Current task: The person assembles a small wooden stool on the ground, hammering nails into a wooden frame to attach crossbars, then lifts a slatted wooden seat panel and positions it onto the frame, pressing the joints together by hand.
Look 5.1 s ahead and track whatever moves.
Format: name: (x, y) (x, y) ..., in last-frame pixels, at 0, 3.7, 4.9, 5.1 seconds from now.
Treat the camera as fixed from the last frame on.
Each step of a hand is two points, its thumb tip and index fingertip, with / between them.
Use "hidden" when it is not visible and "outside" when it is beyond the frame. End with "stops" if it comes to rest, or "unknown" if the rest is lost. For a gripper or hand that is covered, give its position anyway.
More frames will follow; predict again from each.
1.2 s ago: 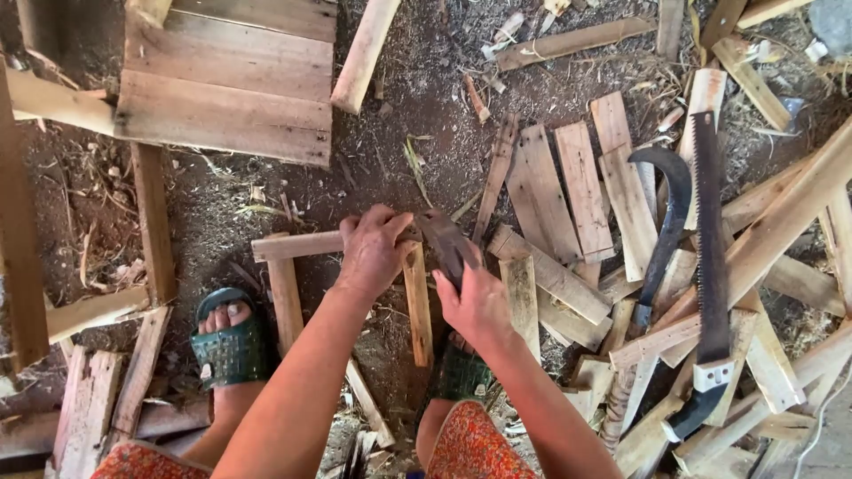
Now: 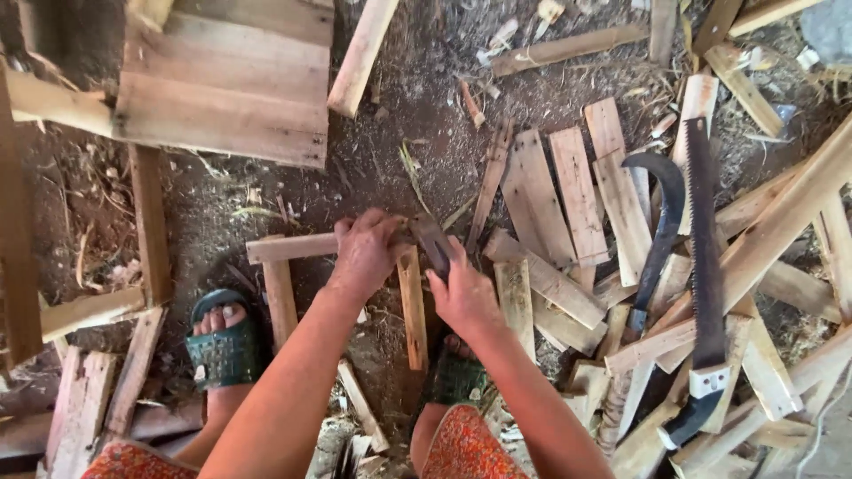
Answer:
claw hammer: (438, 255) (544, 333) (510, 310) (499, 306)
wooden frame piece (crossbar with leg): (397, 246) (369, 240) stops
left hand: (410, 252)/(400, 224) outside (406, 243)/(406, 243) (407, 246)/(407, 245)
right hand: (427, 272)/(446, 241) (520, 344)/(532, 337) (492, 325)/(505, 305) (477, 320)/(493, 297)

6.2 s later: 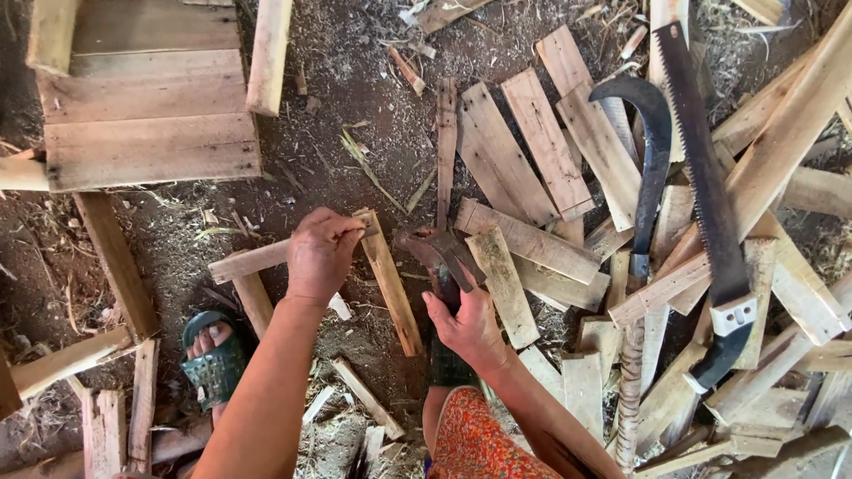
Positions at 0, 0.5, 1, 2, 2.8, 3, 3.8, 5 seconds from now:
claw hammer: (445, 277) (442, 276) (409, 265) (424, 264) (423, 264) (419, 264) (407, 268) (410, 264)
right hand: (429, 294)/(447, 249) (420, 296)/(436, 257) (395, 282)/(411, 246) (414, 280)/(433, 250) (410, 287)/(428, 257) (406, 288)/(422, 256) (394, 289)/(412, 254) (397, 285)/(411, 244)

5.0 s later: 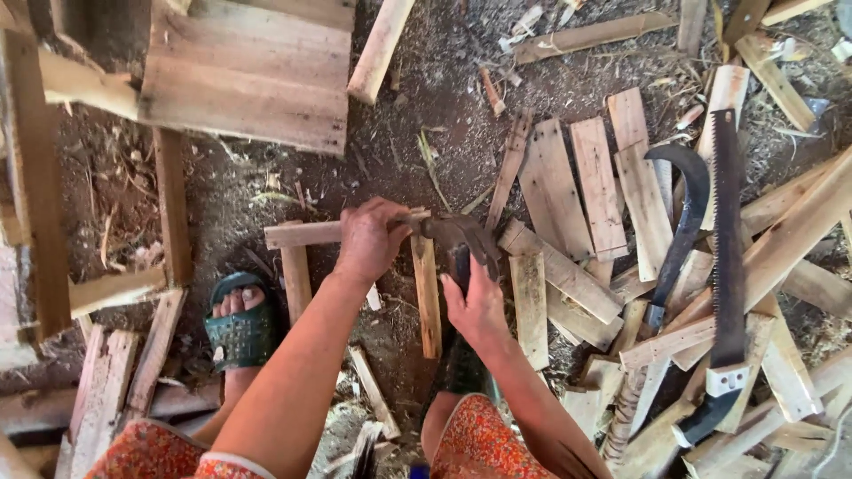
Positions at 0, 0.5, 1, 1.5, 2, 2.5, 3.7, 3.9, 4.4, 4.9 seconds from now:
claw hammer: (459, 259) (463, 259) (466, 258) (465, 265) (484, 267) (488, 288) (480, 281) (484, 279) (485, 272) (463, 267)
wooden frame piece (crossbar with leg): (405, 225) (406, 225) (400, 226) (401, 225) (399, 224) stops
left hand: (410, 229)/(411, 219) (407, 232)/(408, 219) (404, 228)/(405, 215) (404, 226)/(403, 214) (402, 228)/(401, 215) (420, 233)/(402, 207) (410, 225)/(402, 223) (404, 222)/(402, 222) (388, 228)/(393, 201) (400, 235)/(398, 206)
right hand: (443, 276)/(463, 242) (462, 266)/(466, 274) (452, 275)/(476, 256) (459, 286)/(468, 249) (468, 289)/(486, 257) (473, 304)/(500, 265) (469, 291)/(470, 261) (475, 286)/(472, 261) (472, 286)/(486, 244) (439, 285)/(454, 279)

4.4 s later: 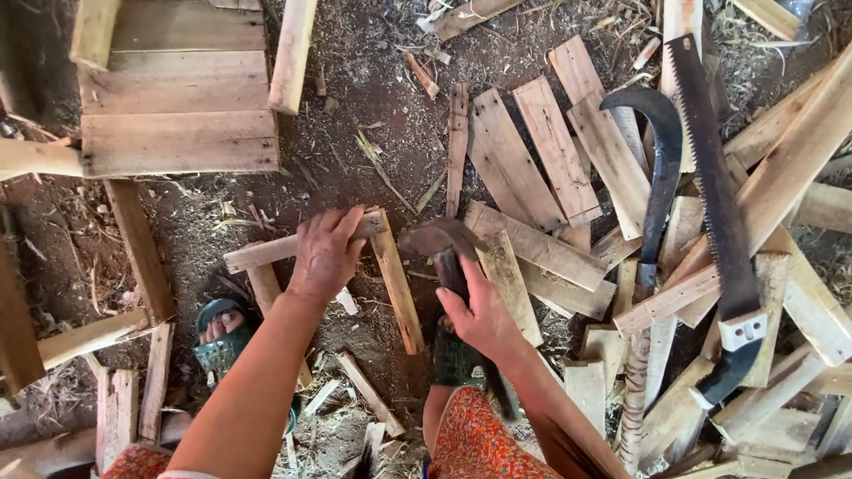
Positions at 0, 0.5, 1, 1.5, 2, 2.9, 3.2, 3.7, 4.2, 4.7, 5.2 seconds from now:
claw hammer: (451, 271) (440, 268) (467, 291) (480, 315) (499, 316) (489, 292) (489, 292) (489, 292) (489, 292) (479, 307) (456, 310)
wooden frame piece (crossbar with leg): (362, 226) (370, 230) (375, 231) (359, 232) (347, 225) (373, 247) (390, 263) (392, 229) (357, 275) (347, 275) (358, 268)
left hand: (362, 240)/(362, 212) (378, 244)/(370, 216) (381, 229)/(377, 214) (367, 251)/(355, 218) (354, 242)/(338, 214) (364, 269)/(359, 249) (354, 279)/(375, 244) (237, 367)/(240, 337) (277, 300)/(259, 276) (288, 313)/(266, 266) (280, 306)/(265, 272)
right hand: (440, 288)/(454, 242) (419, 290)/(435, 282) (458, 303)/(475, 274) (474, 306)/(460, 302) (486, 312)/(468, 294) (409, 292)/(425, 236) (432, 312)/(448, 278) (421, 294)/(422, 267) (508, 335)/(499, 313) (518, 319)/(533, 304) (569, 287)/(575, 261)

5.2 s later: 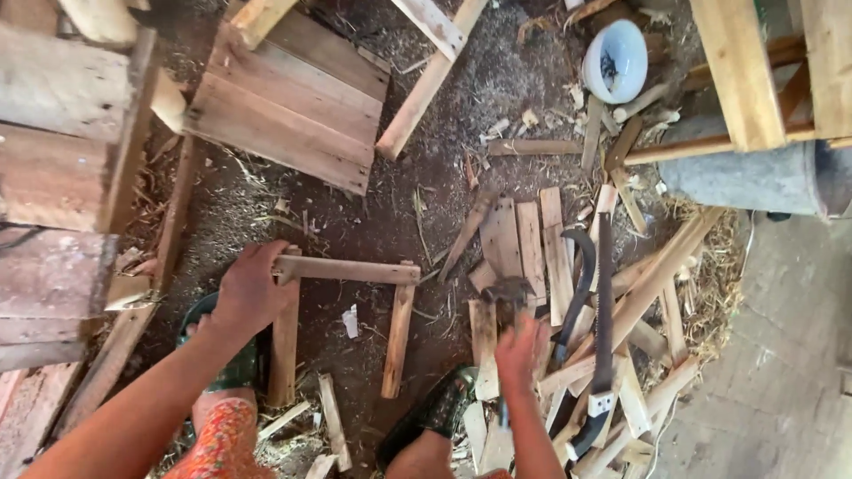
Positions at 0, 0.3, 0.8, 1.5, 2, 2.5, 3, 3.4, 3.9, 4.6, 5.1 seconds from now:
wooden frame piece (crossbar with leg): (389, 273) (392, 273) (398, 275) (398, 268) (401, 265) (407, 273) (407, 272) (408, 266) stops
thin dark wooden slat: (465, 236) (473, 210) (486, 195) stops
left hand: (289, 283)/(283, 246) (294, 283)/(284, 246) (297, 282)/(288, 243) (296, 274)/(293, 239) (328, 301)/(337, 296) (312, 279)/(312, 278) (304, 274)/(304, 274) (303, 271)/(302, 272) (299, 273)/(297, 273) (298, 270)/(301, 267) (301, 269)/(303, 268)
right hand: (511, 332)/(520, 316) (446, 258)/(465, 229) (461, 269)/(455, 259) (428, 272)/(424, 250) (338, 313)/(332, 274) (344, 283)/(335, 255) (352, 276)/(336, 254) (407, 309)/(437, 283) (408, 294)/(437, 267) (332, 271)/(328, 247) (333, 271)/(320, 248)

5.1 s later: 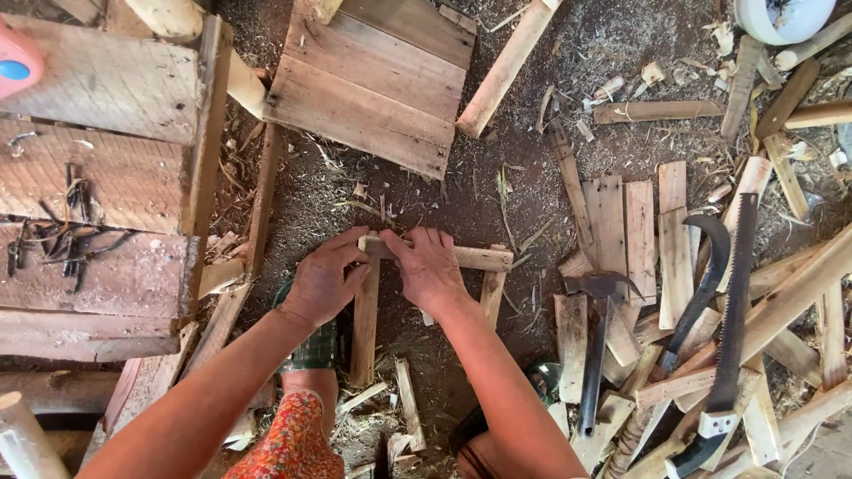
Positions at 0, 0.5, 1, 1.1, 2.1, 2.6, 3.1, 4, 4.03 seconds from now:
claw hammer: (595, 333) (595, 333) (595, 333) (595, 333) (615, 304) (606, 321) stops
left hand: (363, 262)/(365, 260) (364, 259)/(361, 256) (369, 260)/(367, 259) (370, 259)/(369, 258) (374, 243)/(376, 227) (349, 235)/(355, 229) (353, 243)/(356, 239) stops
right hand: (397, 262)/(385, 237) (419, 241)/(417, 217) (489, 288)/(515, 264) (488, 288)/(516, 263) (599, 313)/(623, 295) (596, 324)/(620, 311) (389, 261)/(387, 225) stops

